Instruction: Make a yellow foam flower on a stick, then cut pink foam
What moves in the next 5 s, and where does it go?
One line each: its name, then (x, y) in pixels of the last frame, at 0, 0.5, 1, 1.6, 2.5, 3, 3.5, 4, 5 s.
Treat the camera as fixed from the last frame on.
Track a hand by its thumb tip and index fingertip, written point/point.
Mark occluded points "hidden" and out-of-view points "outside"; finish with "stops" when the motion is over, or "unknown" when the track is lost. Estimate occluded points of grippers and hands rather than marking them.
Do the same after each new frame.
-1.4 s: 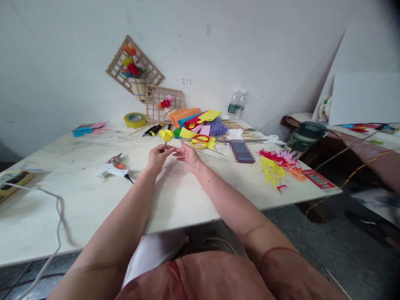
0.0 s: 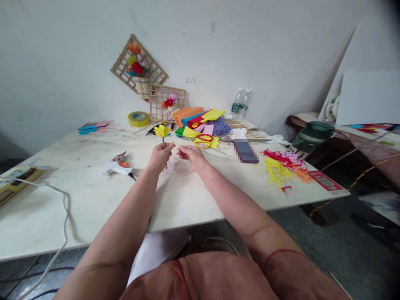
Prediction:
yellow foam flower on a stick: (162, 134) (166, 136) (179, 143) (157, 134) (163, 138) (166, 139) (175, 140) stops
left hand: (177, 143)/(173, 147) (178, 145)/(177, 148) (178, 148)/(175, 151) (168, 139)/(168, 145) (175, 143)/(177, 152) (181, 152)/(178, 155) (182, 154)/(178, 160) (180, 154)/(180, 158) (181, 154)/(180, 156)
right hand: (179, 146)/(179, 149) (183, 143)/(177, 148) (182, 145)/(177, 151) (179, 147)/(169, 152) (177, 150)/(185, 152) (178, 153)/(185, 144) (178, 155)/(183, 141) (179, 155)/(184, 140) (180, 153)/(188, 140)

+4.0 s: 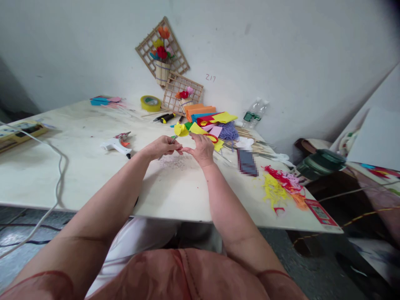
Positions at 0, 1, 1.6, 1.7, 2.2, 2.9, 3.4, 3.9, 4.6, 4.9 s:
yellow foam flower on a stick: (180, 132) (179, 130) (172, 128) stops
left hand: (182, 147)/(181, 152) (183, 148)/(181, 150) (180, 142)/(182, 143) (180, 142)/(182, 143) (184, 145)/(178, 143) (180, 139)/(178, 144) (181, 141)/(177, 145) (181, 140)/(180, 144) stops
right hand: (181, 148)/(190, 135) (182, 146)/(193, 136) (192, 138)/(190, 147) (189, 138)/(188, 146) (183, 142)/(183, 144) (196, 138)/(197, 145) (183, 142)/(186, 144) (185, 141)/(183, 145) stops

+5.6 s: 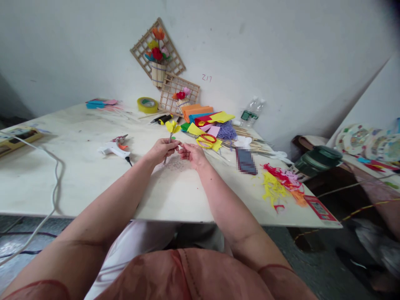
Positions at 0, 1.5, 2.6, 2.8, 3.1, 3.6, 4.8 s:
right hand: (183, 143)/(181, 146) (181, 152)/(177, 139) (181, 149)/(177, 142) (182, 149)/(177, 142) (182, 150)/(177, 142) (181, 151)/(176, 145) (181, 143)/(181, 141)

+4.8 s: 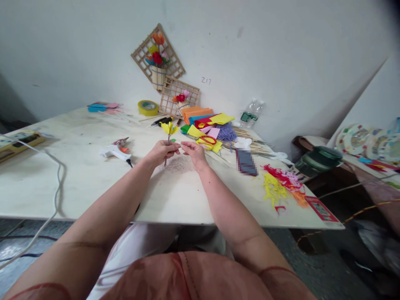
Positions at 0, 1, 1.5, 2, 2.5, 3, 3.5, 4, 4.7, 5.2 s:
yellow foam flower on a stick: (169, 132) (170, 131) (168, 132) (167, 131) (167, 132) (173, 134) (174, 135) (177, 137) (178, 137) (166, 131)
right hand: (181, 145)/(181, 143) (185, 141)/(184, 149) (178, 147)/(181, 151) (181, 145)/(179, 148) (179, 147)/(183, 149) (176, 151)/(184, 148) (179, 153)/(185, 148) (176, 155)/(180, 149) (178, 155)/(178, 153) (183, 147)/(183, 150)

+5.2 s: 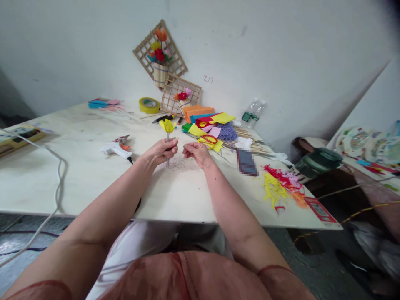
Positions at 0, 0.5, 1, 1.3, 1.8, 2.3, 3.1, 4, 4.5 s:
yellow foam flower on a stick: (168, 129) (167, 130) (169, 134) (168, 134) (171, 132) (168, 131) (171, 133) (173, 135) (180, 133)
left hand: (178, 142)/(175, 144) (179, 143)/(178, 145) (181, 145)/(179, 147) (181, 144)/(180, 147) (184, 145)/(181, 149) (183, 141)/(181, 146) (184, 143)/(180, 149) (184, 139)/(181, 147) (187, 138)/(186, 149)
right hand: (184, 146)/(184, 148) (180, 146)/(180, 142) (184, 145)/(183, 147) (185, 144)/(184, 146) (184, 147)/(182, 150) (189, 143)/(186, 144) (182, 147)/(180, 147) (182, 143)/(180, 143) (198, 133)/(192, 141)

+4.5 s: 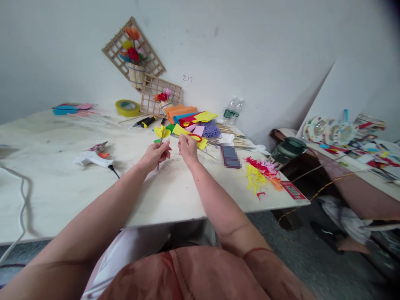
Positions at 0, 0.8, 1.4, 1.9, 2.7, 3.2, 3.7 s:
yellow foam flower on a stick: (162, 135) (166, 135) (166, 135) (164, 142) (156, 144) stops
left hand: (170, 140)/(170, 150) (172, 143)/(172, 151) (172, 147)/(167, 152) (172, 147)/(162, 154) (161, 144)/(162, 150) stops

